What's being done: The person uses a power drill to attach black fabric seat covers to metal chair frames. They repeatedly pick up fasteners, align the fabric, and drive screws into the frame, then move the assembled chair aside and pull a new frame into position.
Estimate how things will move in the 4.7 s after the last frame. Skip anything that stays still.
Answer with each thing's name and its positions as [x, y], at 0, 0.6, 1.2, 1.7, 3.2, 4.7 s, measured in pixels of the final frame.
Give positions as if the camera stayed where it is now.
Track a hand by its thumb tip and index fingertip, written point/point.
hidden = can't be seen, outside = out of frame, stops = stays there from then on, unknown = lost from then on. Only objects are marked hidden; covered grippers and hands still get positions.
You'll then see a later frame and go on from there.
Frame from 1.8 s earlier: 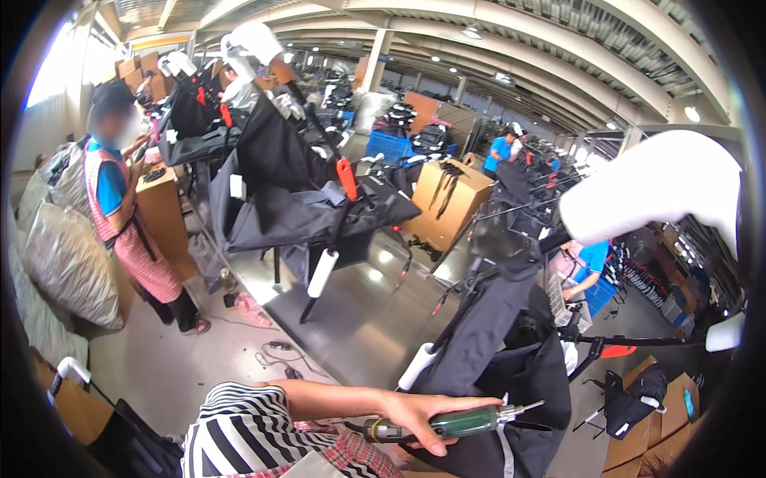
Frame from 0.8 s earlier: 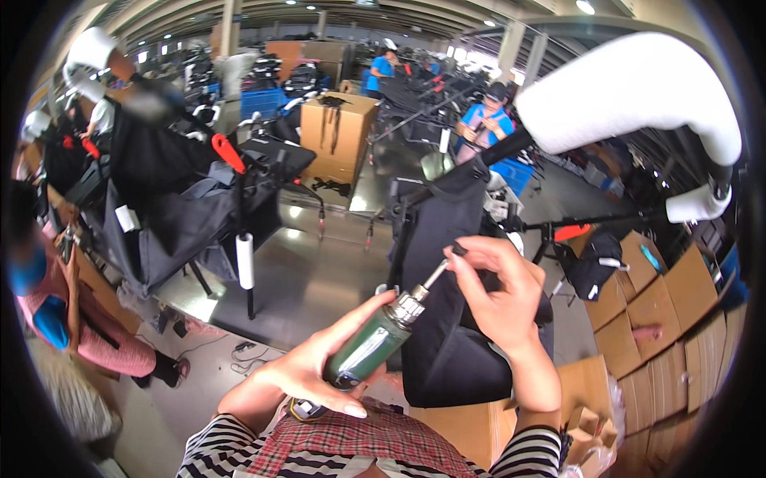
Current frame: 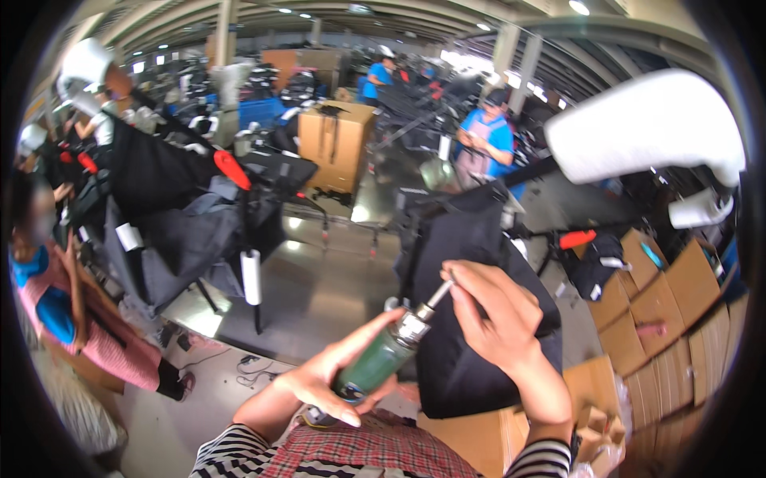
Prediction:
green electric screwdriver: [381, 358] [319, 295] [311, 279] [345, 273] [399, 232] [408, 227]
metal chair frame with black fabric seat: [479, 299] [479, 299] [472, 301] [495, 293] stops
black screw with cap: [452, 278] [332, 172] [321, 161] [361, 167] hidden [397, 108]
left hand: [364, 427]/[398, 311] [311, 346]/[316, 245] [296, 314]/[324, 242] [333, 300]/[352, 239] [414, 247]/[383, 186] [438, 242]/[374, 171]
right hand: [456, 286]/[458, 266] [379, 352]/[366, 336] [436, 197]/[413, 198] [472, 217]/[479, 205] [453, 218]/[461, 204] [466, 208]/[487, 163]

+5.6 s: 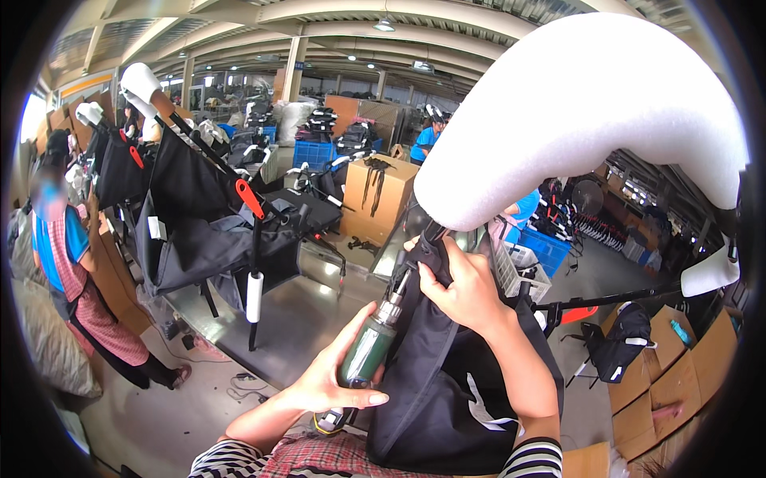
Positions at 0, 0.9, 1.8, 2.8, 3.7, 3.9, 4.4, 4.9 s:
green electric screwdriver: [370, 350] [379, 360] hidden [425, 390] [455, 351] [448, 356] [454, 358] [459, 361]
metal chair frame with black fabric seat: [461, 364] [464, 370] [456, 368] [465, 331] [460, 308] [470, 317] [492, 327] [493, 329]
left hand: [387, 399]/[374, 305] [388, 390]/[391, 317] [316, 445]/[351, 431] [390, 429]/[453, 358] [429, 395]/[484, 319] [424, 401]/[475, 318] [428, 404]/[483, 324] [433, 404]/[486, 329]
right hand: [423, 267]/[424, 238] [422, 270]/[426, 236] [584, 460]/[581, 452] [622, 431]/[620, 418] unknown

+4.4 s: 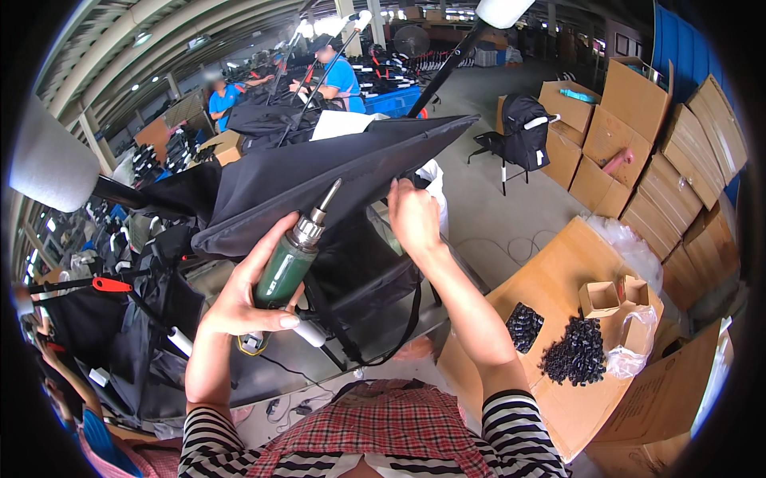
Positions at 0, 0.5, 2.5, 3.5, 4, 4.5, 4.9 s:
green electric screwdriver: [285, 270] [296, 269] [319, 416] [269, 405] [285, 361] [286, 333] [292, 333]
metal chair frame with black fabric seat: [329, 209] [331, 209] [370, 265] [153, 334] [149, 324] stops
left hand: [298, 329]/[292, 219] [307, 325]/[303, 219] [335, 428]/[318, 399] [278, 414]/[269, 398] [296, 359]/[293, 354] [291, 319]/[286, 329] [294, 321]/[290, 330]
right hand: [392, 184]/[399, 199] [382, 194]/[392, 206] [458, 213]/[454, 218] [208, 281]/[210, 290] [333, 245]/[336, 254] [339, 126]/[352, 121] [322, 130]/[325, 136]

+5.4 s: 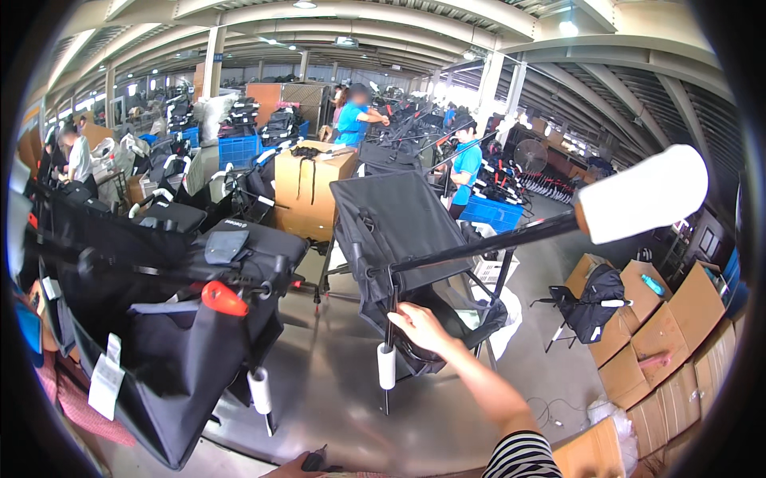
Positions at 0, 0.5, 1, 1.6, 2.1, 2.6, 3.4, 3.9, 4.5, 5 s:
green electric screwdriver: [315, 461] outside outside outside outside outside outside [297, 437] [319, 417] [302, 432]
metal chair frame with black fabric seat: [413, 257] [429, 296] [440, 344] [438, 334] [438, 334] [438, 334] [438, 334] [442, 328] [440, 330] [461, 313]
black screw with cap: hidden hidden hidden hidden hidden [474, 448] [380, 425] [336, 367] [348, 334] [308, 335]
left hand: [329, 470]/[320, 453] outside outside outside outside outside outside/[339, 450] [270, 468]/[312, 400] [305, 444]/[327, 375] [296, 462]/[300, 387]
right hand: [391, 318]/[399, 319] [426, 395]/[427, 383] [390, 464]/[393, 453] outside outside [471, 453]/[480, 447] [400, 418]/[394, 411] [408, 321]/[414, 331] [418, 300]/[429, 303] [409, 262]/[414, 238]

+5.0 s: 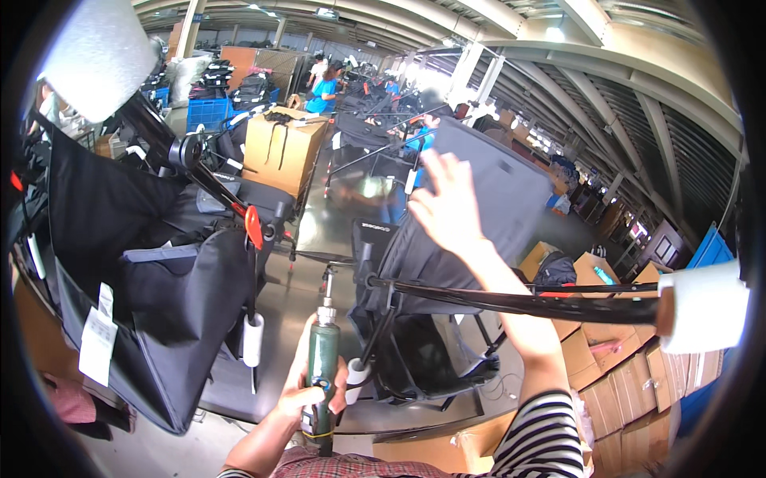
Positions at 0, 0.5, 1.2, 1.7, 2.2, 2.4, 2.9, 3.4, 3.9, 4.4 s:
green electric screwdriver: [322, 364] [339, 400] [343, 425] [322, 413] [346, 424] [370, 435] [428, 440] [441, 444] [431, 449] [402, 463]
metal chair frame with black fabric seat: [449, 263] [450, 368] [436, 369] [459, 370] [456, 378] [460, 376] [474, 378] [474, 376] [483, 387] [450, 368]
black screw with cap: [332, 266] [333, 267] [358, 305] [340, 293] [388, 301] [435, 310] [515, 319] [516, 313] hidden hidden
left hand: [322, 394]/[315, 322] [335, 439]/[314, 340] [340, 461]/[351, 392] [322, 454]/[311, 351] [352, 473]/[337, 351] outside/[365, 361] outside/[431, 368] outside/[445, 371] outside/[439, 386] outside
right hand: [412, 212]/[417, 192] [465, 469]/[459, 412] [447, 337]/[450, 326] [526, 288]/[524, 268] [476, 309]/[489, 274] [502, 294]/[511, 269] [521, 306]/[519, 273] [520, 307]/[526, 275] [550, 335]/[563, 293] [532, 446]/[533, 443]

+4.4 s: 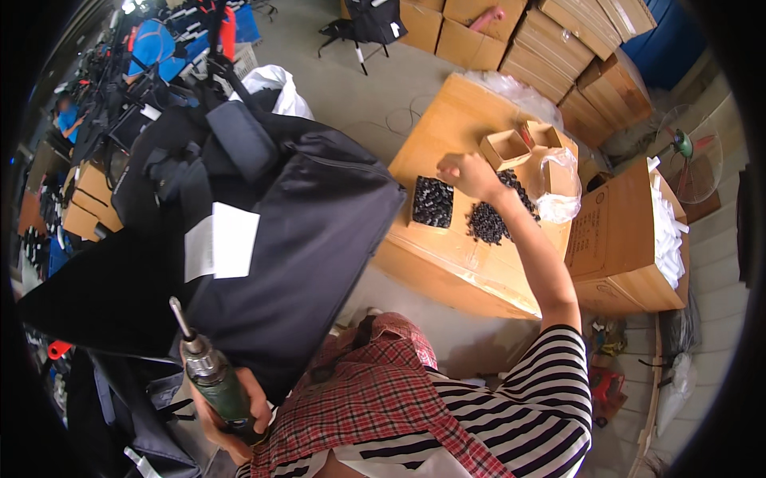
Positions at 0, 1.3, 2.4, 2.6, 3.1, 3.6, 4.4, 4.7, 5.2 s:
green electric screwdriver: [220, 388] [192, 411] [132, 430] [134, 417] [135, 405] [104, 407] [66, 364] [78, 379] [136, 382]
metal chair frame with black fabric seat: [239, 215] [239, 215] [239, 215] [239, 215] [207, 219] [206, 225] [197, 250] [208, 236] [214, 233]
black screw with cap: hidden [122, 292] [52, 364] [57, 346] [54, 340] hidden hidden hidden [59, 291]
left hand: [239, 451]/[253, 418] [246, 465]/[161, 354] [164, 469]/[100, 390] [155, 448]/[104, 377] [157, 434]/[104, 372] [126, 441]/[78, 384] unknown
right hand: [441, 175]/[442, 170] [136, 294]/[110, 287] [62, 373]/[64, 361] [89, 343]/[75, 328] [44, 274]/[39, 269] [57, 288]/[47, 270] unknown

